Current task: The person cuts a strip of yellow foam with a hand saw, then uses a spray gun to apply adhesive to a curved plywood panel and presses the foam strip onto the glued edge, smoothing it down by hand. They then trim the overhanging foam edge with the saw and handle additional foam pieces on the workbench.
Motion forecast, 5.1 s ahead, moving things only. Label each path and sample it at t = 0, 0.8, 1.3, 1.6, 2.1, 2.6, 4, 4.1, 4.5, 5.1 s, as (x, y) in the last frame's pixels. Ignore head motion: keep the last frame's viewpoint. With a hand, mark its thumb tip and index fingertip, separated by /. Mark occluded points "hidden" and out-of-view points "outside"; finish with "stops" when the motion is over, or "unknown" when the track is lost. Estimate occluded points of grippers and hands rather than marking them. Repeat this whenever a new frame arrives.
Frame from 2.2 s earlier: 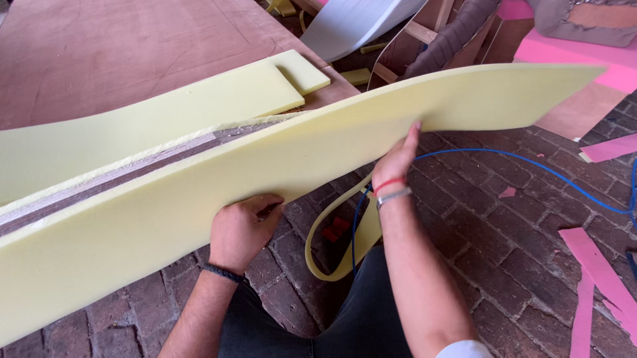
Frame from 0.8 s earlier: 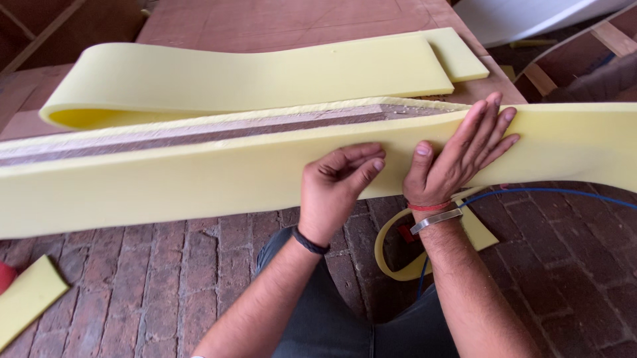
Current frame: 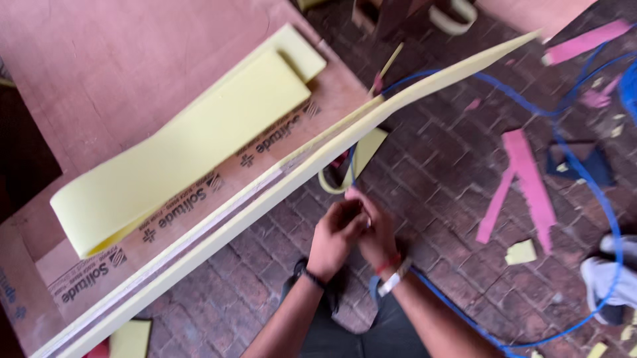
left hand: (360, 220)/(359, 206) outside outside outside outside outside outside outside outside outside
right hand: (353, 211)/(350, 189) outside outside outside outside outside outside outside outside outside

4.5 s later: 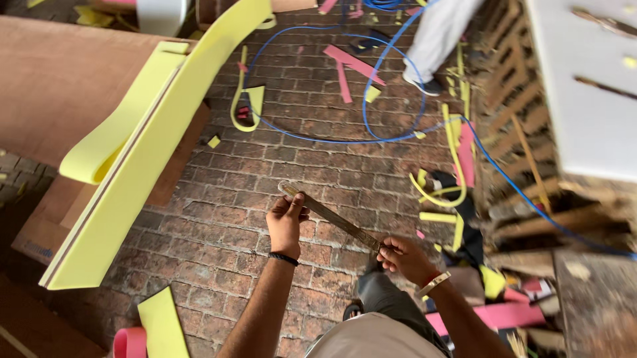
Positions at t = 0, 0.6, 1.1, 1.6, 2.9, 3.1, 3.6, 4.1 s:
metal hand saw blade: (333, 217) (293, 81) (264, 18) outside (179, 46) (190, 52) (209, 72) (202, 84)
left hand: (299, 195)/(302, 199) (256, 69)/(260, 76) (236, 9)/(240, 13) outside (195, 36)/(199, 43) (201, 43)/(202, 49) (208, 45)/(202, 48) (201, 46)/(200, 47)
right hand: (383, 250)/(381, 253) (338, 106)/(332, 106) (308, 43)/(306, 45) outside (182, 42)/(183, 44) (192, 50)/(192, 52) (211, 72)/(210, 74) (210, 74)/(210, 77)

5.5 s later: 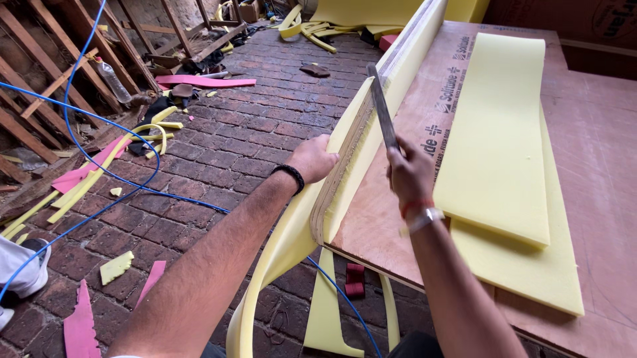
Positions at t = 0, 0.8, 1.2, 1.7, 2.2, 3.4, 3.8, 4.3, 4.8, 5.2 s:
long yellow foam strip: (353, 111) (338, 141) (330, 146) (322, 161) (310, 181) (300, 201) (295, 205) (290, 235) (274, 241) (271, 245)
metal hand saw blade: (383, 111) (382, 152) (378, 161) (376, 185) (352, 184) (344, 225) (342, 240) (346, 255) (337, 251) (338, 252)
left hand: (337, 154)/(332, 146) (317, 171)/(313, 159) (311, 175)/(307, 161) (301, 186)/(296, 170) (288, 202)/(278, 192) (281, 217)/(267, 202) (280, 218)/(264, 202) (265, 256)/(246, 235) (261, 256)/(238, 234) (258, 258)/(237, 237)
right hand: (392, 144)/(393, 130) (407, 184)/(403, 170) (409, 196)/(403, 182) (411, 217)/(405, 199) (395, 218)/(388, 201) (400, 258)/(386, 239) (387, 269)/(371, 248) (399, 286)/(375, 265) (387, 281)/(368, 265) (395, 285)/(374, 269)

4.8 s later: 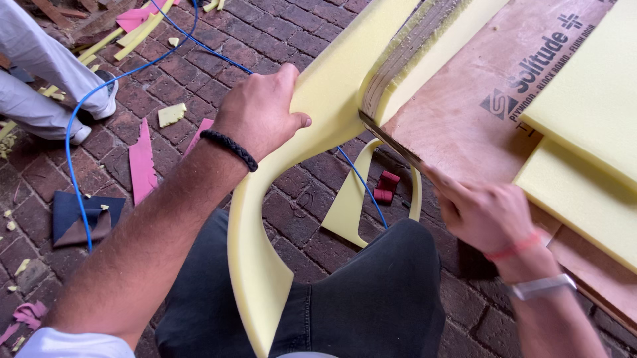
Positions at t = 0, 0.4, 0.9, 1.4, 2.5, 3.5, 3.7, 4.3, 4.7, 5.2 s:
long yellow foam strip: (333, 85) (327, 89) (324, 83) (360, 77) stops
metal hand saw blade: (393, 144) (395, 146) (388, 141) (415, 96) (506, 93) (528, 111) (524, 108) (530, 115) stops
tapered yellow foam offcut: hidden hidden hidden (228, 126) (215, 132) stops
left hand: (308, 121)/(287, 89) (304, 123)/(285, 92) (301, 128)/(281, 98) (227, 37)/outside (352, 100)/(392, 115) (341, 83)/(407, 91) (349, 74)/(417, 87) (421, 204)/(429, 203) (433, 212)/(445, 185) (430, 210)/(459, 173)
right hand: (442, 192)/(426, 169) (450, 198)/(432, 175) (439, 191)/(420, 164) (481, 172)/(472, 157) (514, 163)/(514, 153) (525, 174)/(525, 165) stops

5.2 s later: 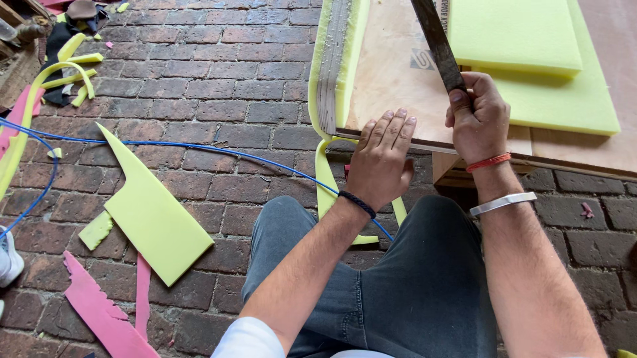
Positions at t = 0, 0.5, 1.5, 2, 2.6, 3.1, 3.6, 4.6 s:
metal hand saw blade: (436, 42) (426, 9) (337, 53) (332, 63) (359, 62) (397, 12) (411, 8) outside
left hand: (405, 161)/(410, 117) (404, 126)/(405, 88) (329, 82)/(317, 51) (330, 85)/(321, 56) (325, 84)/(321, 66) (334, 82)/(310, 51) (331, 115)/(307, 87) outside
right hand: (457, 89)/(454, 85) (459, 86)/(456, 79) (391, 125)/(382, 123) (397, 123)/(394, 109) (436, 105)/(426, 90) (454, 86)/(447, 77) (438, 101)/(438, 88) outside

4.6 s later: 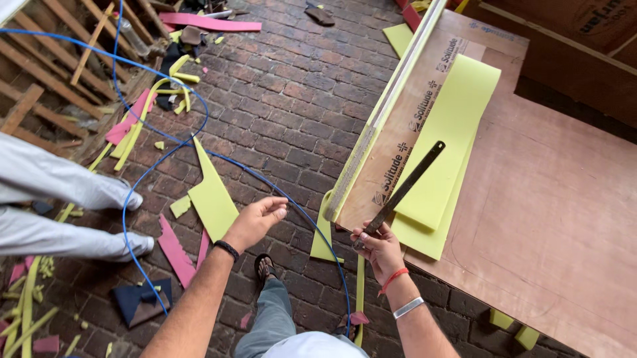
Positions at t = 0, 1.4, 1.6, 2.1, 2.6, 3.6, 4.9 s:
metal hand saw blade: (403, 189) (431, 63) (421, 52) hidden hidden hidden hidden
left hand: (283, 211)/(286, 201) (327, 28)/(330, 30) outside outside outside outside outside
right hand: (363, 234)/(367, 224) (415, 79)/(418, 83) (375, 33)/(376, 35) outside outside outside outside

